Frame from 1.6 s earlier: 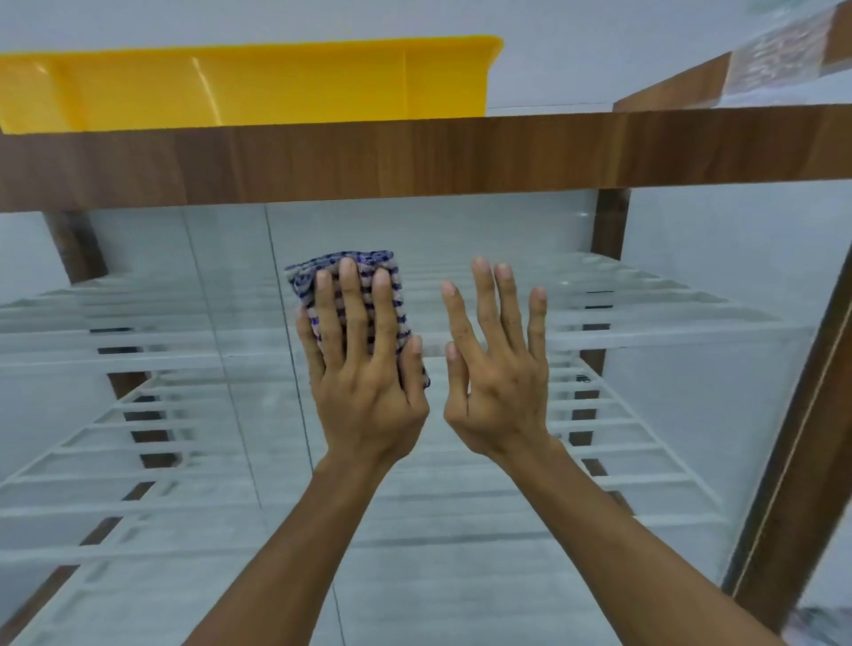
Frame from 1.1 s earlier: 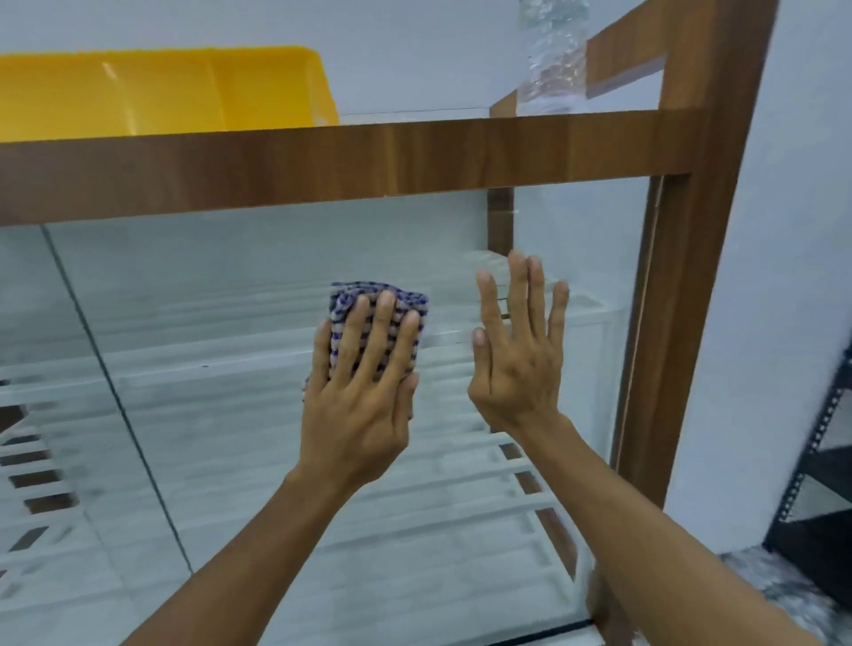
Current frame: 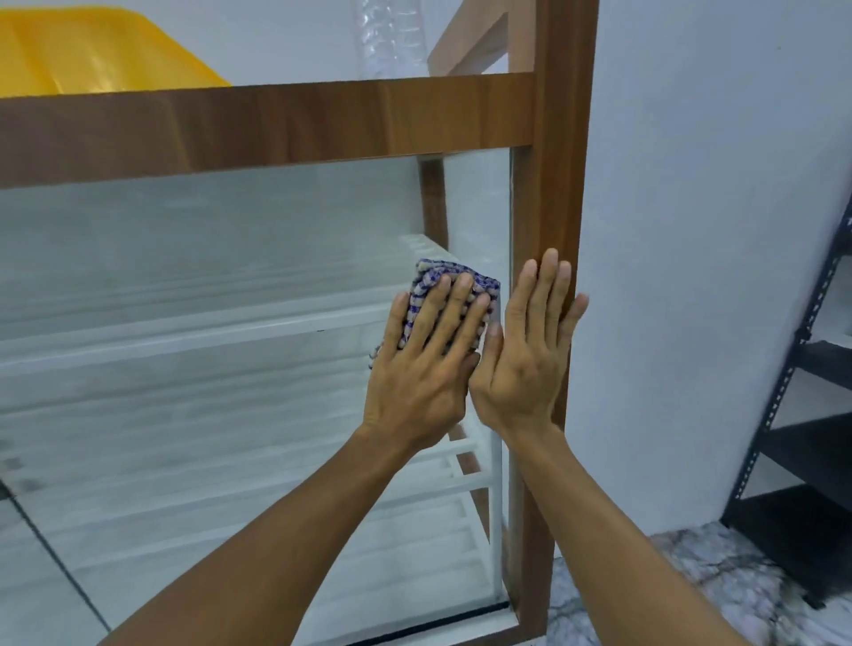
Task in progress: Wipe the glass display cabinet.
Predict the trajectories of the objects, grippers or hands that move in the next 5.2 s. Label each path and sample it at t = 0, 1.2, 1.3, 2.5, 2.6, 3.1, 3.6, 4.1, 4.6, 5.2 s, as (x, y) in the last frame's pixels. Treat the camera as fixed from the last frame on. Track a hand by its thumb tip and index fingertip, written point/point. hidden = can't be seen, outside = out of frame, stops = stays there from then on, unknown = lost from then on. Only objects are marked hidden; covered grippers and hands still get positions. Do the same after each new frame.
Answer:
blue and white checked cloth: (446, 313) outside outside (431, 333) (463, 334) (462, 377) (275, 407) outside (92, 475) (327, 433)
left hand: (468, 341)/(473, 287) outside outside (470, 362)/(472, 307) (500, 368)/(505, 310) (491, 407)/(501, 357) (322, 427)/(302, 378) (15, 470)/outside (141, 477)/(83, 443) (362, 450)/(351, 410)
right hand: (506, 313)/(536, 262) (27, 421)/outside (12, 424)/outside (499, 368)/(525, 324) (513, 372)/(535, 328) (508, 396)/(534, 350) (329, 405)/(337, 357) (81, 480)/(49, 432) (163, 496)/(145, 452) (427, 435)/(441, 390)

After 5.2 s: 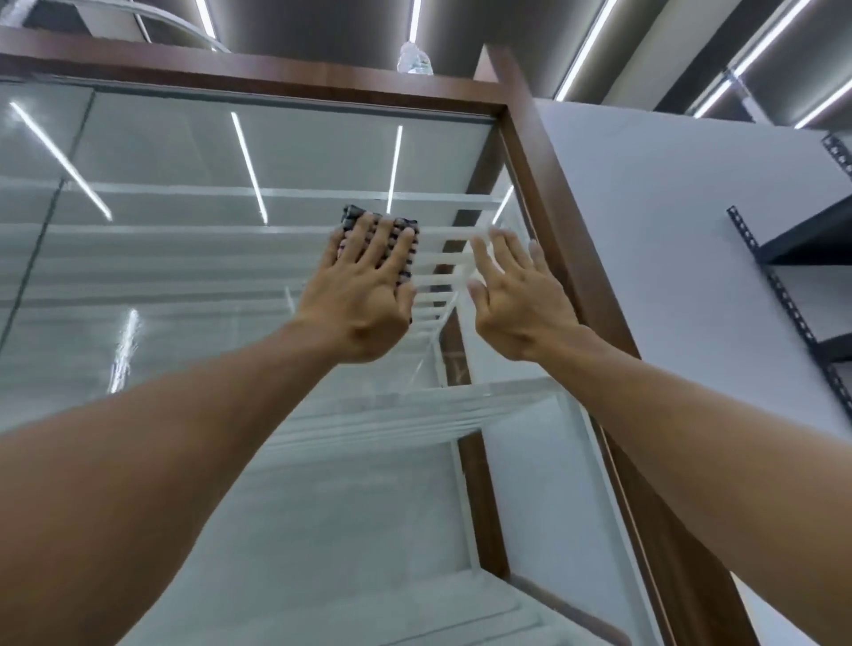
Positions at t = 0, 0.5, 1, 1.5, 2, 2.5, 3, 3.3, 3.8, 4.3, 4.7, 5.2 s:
blue and white checked cloth: (375, 249) (508, 263) (382, 301) (55, 304) (75, 350) (398, 314) (528, 308) (502, 346) (195, 373) outside (245, 414) (460, 338)
left hand: (408, 274)/(401, 217) (548, 278)/(539, 231) (420, 321)/(419, 265) (105, 314)/(84, 247) (125, 367)/(105, 291) (441, 337)/(430, 276) (575, 328)/(557, 273) (543, 374)/(536, 314) (236, 400)/(231, 327) outside (277, 450)/(280, 369) (497, 363)/(489, 300)
right hand: (471, 277)/(477, 231) (560, 287)/(568, 239) (432, 311)/(442, 263) (149, 327)/(160, 262) (183, 371)/(194, 303) (456, 329)/(462, 281) (588, 344)/(587, 290) (550, 374)/(553, 319) (249, 398)/(275, 325) (159, 430)/(180, 351) (310, 414)/(328, 345) (566, 407)/(572, 345)

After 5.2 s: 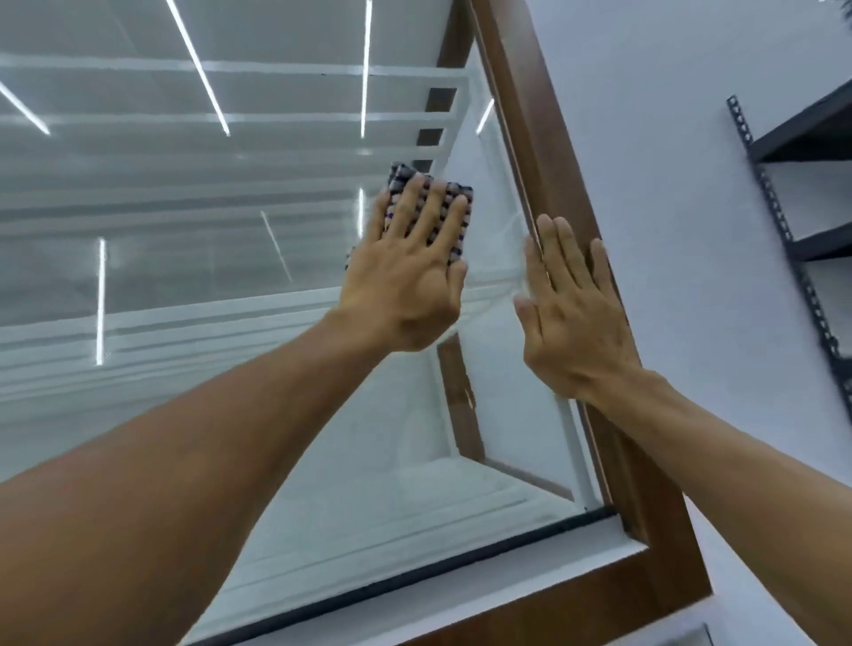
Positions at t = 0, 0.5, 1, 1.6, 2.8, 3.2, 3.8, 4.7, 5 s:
blue and white checked cloth: (419, 226) (480, 296) (234, 298) outside (506, 323) (312, 363) outside (347, 336) (469, 330)
left hand: (457, 250)/(449, 185) (518, 327)/(519, 262) (275, 324)/(267, 250) outside (552, 363)/(553, 295) (353, 396)/(349, 322) outside (395, 373)/(380, 295) (512, 369)/(507, 296)
right hand: (526, 292)/(537, 231) (536, 313)/(548, 256) (298, 318)/(316, 247) (70, 396)/(71, 316) (556, 374)/(571, 322) (380, 392)/(395, 326) (48, 435)/(49, 354) (432, 373)/(447, 303) (549, 423)/(577, 352)

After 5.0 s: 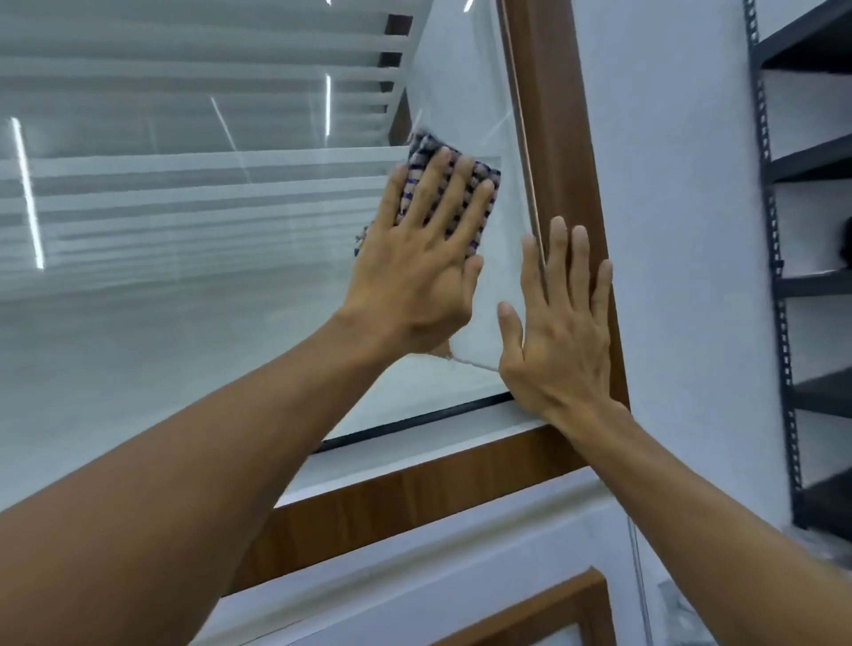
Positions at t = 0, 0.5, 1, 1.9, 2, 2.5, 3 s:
blue and white checked cloth: (437, 202) (507, 278) (512, 342) (126, 415) (42, 422) outside outside
left hand: (478, 245)/(478, 166) (524, 329)/(545, 269) (520, 393)/(560, 355) (124, 470)/(191, 411) (47, 481)/(120, 409) outside outside
right hand: (509, 302)/(544, 233) (527, 392)/(595, 342) (541, 396)/(602, 356) (188, 470)/(247, 387) (115, 486)/(175, 387) outside outside

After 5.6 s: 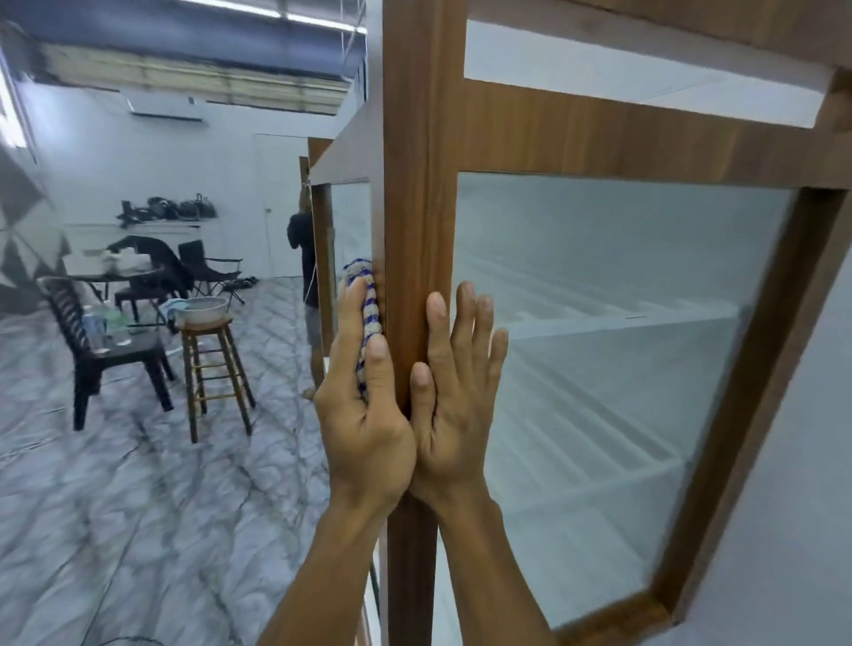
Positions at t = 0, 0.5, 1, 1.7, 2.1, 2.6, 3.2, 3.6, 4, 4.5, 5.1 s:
blue and white checked cloth: hidden hidden (517, 269) (700, 239) (771, 233) (613, 249) (501, 255) (494, 264) (589, 244) (771, 234) (650, 267)

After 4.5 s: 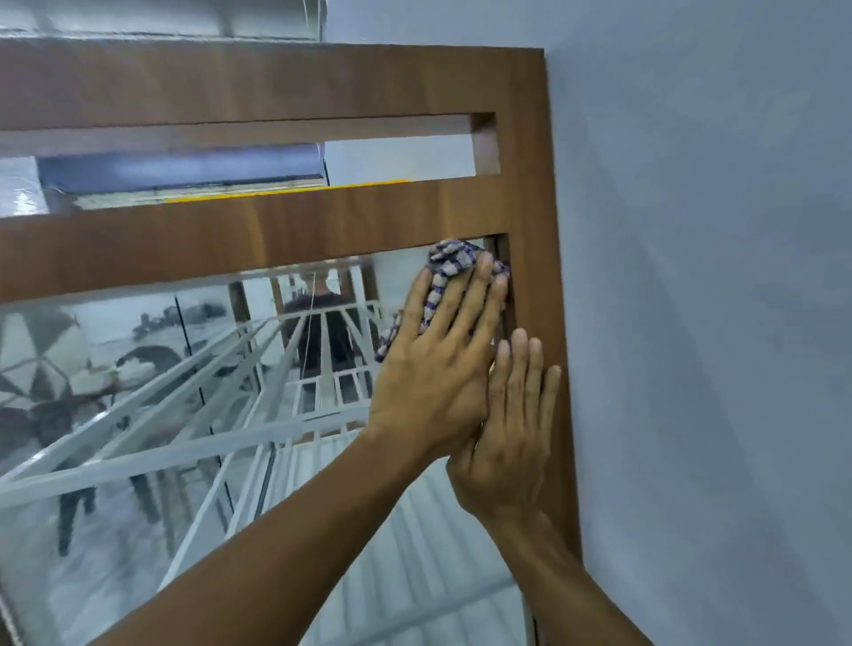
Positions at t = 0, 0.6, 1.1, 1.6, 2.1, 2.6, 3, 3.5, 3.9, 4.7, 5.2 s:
blue and white checked cloth: (449, 296) (255, 369) outside (192, 444) (449, 396) (456, 459) (217, 513) (36, 605) (250, 533) (427, 511) (64, 586)
left hand: (495, 336)/(491, 267) (308, 403)/(295, 333) (85, 509)/(5, 441) (249, 466)/(220, 386) (487, 427)/(487, 362) (490, 490)/(499, 428) (268, 529)/(243, 467) (108, 601)/(30, 557) (305, 546)/(271, 492) (454, 537)/(465, 481) (136, 597)/(75, 523)
right hand: (482, 396)/(508, 340) (345, 394)/(356, 329) (164, 456)/(168, 376) (340, 443)/(341, 373) (496, 454)/(521, 402) (503, 492)/(515, 443) (315, 552)/(327, 491) (216, 588)/(226, 520) (359, 548)/(371, 489) (473, 573)/(508, 491) (209, 610)/(209, 545)

